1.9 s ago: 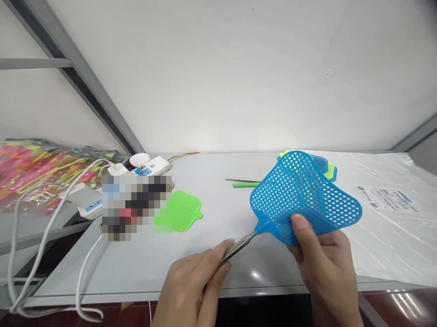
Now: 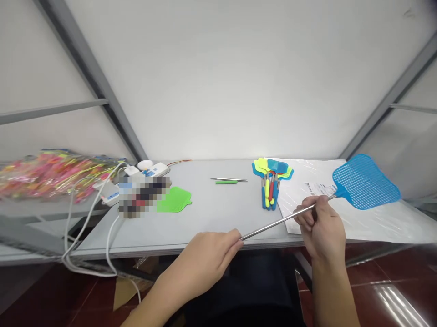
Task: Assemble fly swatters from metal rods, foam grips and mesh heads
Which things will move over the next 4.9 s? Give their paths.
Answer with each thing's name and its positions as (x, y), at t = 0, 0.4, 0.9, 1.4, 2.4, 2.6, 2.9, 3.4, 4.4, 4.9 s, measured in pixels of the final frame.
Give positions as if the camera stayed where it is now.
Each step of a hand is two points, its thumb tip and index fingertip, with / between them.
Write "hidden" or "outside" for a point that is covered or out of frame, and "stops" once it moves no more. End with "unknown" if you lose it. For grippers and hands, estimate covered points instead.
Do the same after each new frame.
blue fly swatter: (304, 211) (304, 230) (307, 236) (305, 226) (316, 226) (326, 227) (300, 229) (271, 234) (272, 205) (285, 176)
left hand: (242, 243)/(233, 257) (219, 268)/(207, 280) (209, 282)/(199, 291) (189, 285)/(177, 289) (171, 285)/(159, 287) (202, 286)/(192, 288) (171, 290)/(168, 285) (205, 270)/(201, 271) (246, 233)/(250, 243) (228, 188)/(233, 183)
right hand: (316, 197)/(301, 208) (310, 217)/(299, 232) (276, 238)/(268, 251) (289, 226)/(281, 237) (307, 221)/(302, 233) (251, 256)/(247, 265) (321, 215)/(309, 225) (261, 237)/(246, 230) (264, 216)/(264, 225) (278, 176)/(286, 189)

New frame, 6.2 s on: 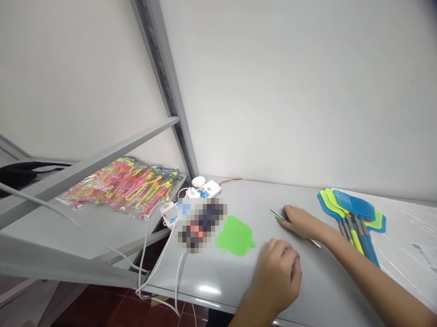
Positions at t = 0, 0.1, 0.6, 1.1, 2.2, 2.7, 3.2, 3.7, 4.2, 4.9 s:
green mesh head: (236, 236) (236, 236) (236, 236) (236, 236) (236, 236) (236, 236) (233, 239) (313, 222) (357, 223) (351, 221)
telescopic metal rod: (296, 228) (295, 231) (302, 243) (324, 226) (310, 256) (260, 262) (218, 267) (282, 266) (321, 265) (324, 265)
green foam grip: (281, 219) (282, 221) (287, 223) (288, 241) hidden hidden outside hidden hidden hidden
left hand: (295, 263)/(301, 264) (295, 263)/(300, 264) (278, 234)/(284, 233) (295, 244)/(294, 252) (306, 262)/(304, 279) (270, 267)/(276, 274) (221, 282)/(232, 302) (286, 290)/(291, 289) (327, 280)/(331, 283) (325, 275)/(339, 293)
right hand: (281, 218)/(286, 220) (280, 220)/(286, 222) (282, 222)/(289, 232) (321, 200)/(322, 215) (321, 205)/(332, 236) (269, 222)/(269, 243) (235, 249)/(240, 220) (323, 221)/(312, 220) (373, 227)/(359, 213) (363, 221)/(349, 213)

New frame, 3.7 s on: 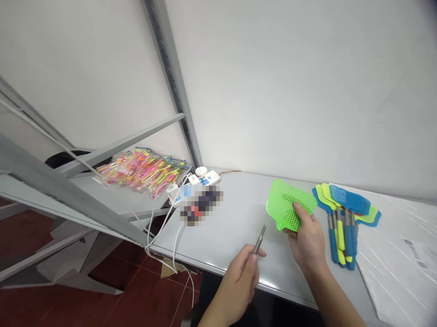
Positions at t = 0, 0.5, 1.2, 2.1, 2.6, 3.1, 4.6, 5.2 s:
green mesh head: (290, 205) (331, 208) (326, 206) (318, 208) (305, 210) (330, 203) (433, 195) outside
telescopic metal rod: (259, 241) (298, 243) (299, 241) (294, 243) (291, 240) (305, 237) (328, 234) (370, 234)
left hand: (255, 254)/(263, 257) (293, 251)/(300, 257) (292, 248)/(303, 264) (293, 250)/(299, 266) (292, 242)/(298, 255) (301, 246)/(299, 267) (292, 250)/(288, 268) (291, 257)/(277, 269)
right hand: (295, 203)/(290, 204) (340, 211)/(335, 200) (333, 206)/(327, 201) (317, 209)/(312, 211) (298, 221)/(307, 242) (316, 211)/(324, 222) (334, 225)/(323, 229) (384, 225)/(369, 230)

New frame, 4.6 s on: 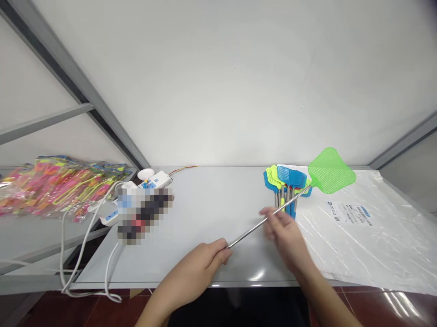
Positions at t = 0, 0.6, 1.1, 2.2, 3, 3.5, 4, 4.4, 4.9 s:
blue fly swatter: (291, 195) (291, 195) (291, 195) (291, 195) (291, 195) (291, 195) (291, 195) (291, 195) (305, 185)
green mesh head: (331, 171) (396, 158) (406, 155) (380, 180) (326, 198) (281, 198) (272, 198) (282, 168) (285, 169)
telescopic metal rod: (263, 222) (292, 216) (295, 214) (289, 215) (242, 232) (213, 235) (233, 230) (276, 192) (286, 187)
green foam grip: hidden hidden hidden (181, 256) (168, 261) (161, 261) (205, 252) (273, 205) (288, 199)
bunch of colorful fly swatters: (286, 195) (286, 195) (286, 195) (286, 195) (286, 195) (286, 195) (286, 195) (286, 195) (297, 190)
left hand: (231, 249)/(228, 268) (228, 257)/(215, 275) (225, 254)/(215, 273) (189, 240)/(182, 253) (181, 252)/(181, 262) (173, 253)/(173, 265) (215, 244)/(217, 247) (271, 209)/(271, 215) (290, 201)/(280, 203)
right hand: (266, 212)/(260, 218) (303, 203)/(295, 209) (299, 204)/(290, 208) (271, 213)/(266, 218) (265, 215)/(253, 219) (286, 196)/(286, 186) unknown

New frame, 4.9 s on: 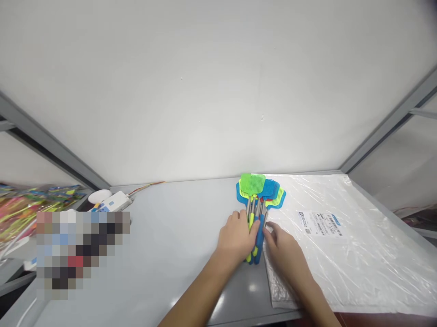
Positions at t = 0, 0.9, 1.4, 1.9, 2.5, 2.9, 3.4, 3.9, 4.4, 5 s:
blue fly swatter: (264, 206) (259, 211) (190, 222) (182, 216) (183, 213) (182, 214) (182, 214) (196, 212) (194, 216) (188, 215)
green mesh head: (252, 184) (252, 187) (201, 198) (198, 197) (194, 193) (194, 193) (194, 193) (207, 199) (204, 202) (198, 202)
telescopic metal rod: (251, 206) (205, 212) (181, 215) (175, 208) (171, 202) (167, 205) (167, 205) (185, 207) (182, 210) (175, 210)
green foam grip: (251, 222) hidden hidden hidden hidden (149, 212) (149, 212) (153, 211) (149, 215) (141, 217)
bunch of colorful fly swatters: (258, 211) (252, 210) (186, 221) (180, 214) (180, 211) (179, 211) (179, 211) (191, 211) (189, 214) (183, 215)
left hand: (257, 221)/(249, 222) (260, 231)/(245, 202) (178, 244)/(187, 211) (171, 226)/(182, 204) (177, 224)/(180, 201) (191, 275)/(193, 246) (187, 231)/(182, 206) (196, 217)/(187, 205) (194, 223)/(188, 204) (188, 217)/(183, 203)
right hand: (266, 228)/(265, 225) (270, 239)/(256, 228) (264, 239)/(262, 229) unknown

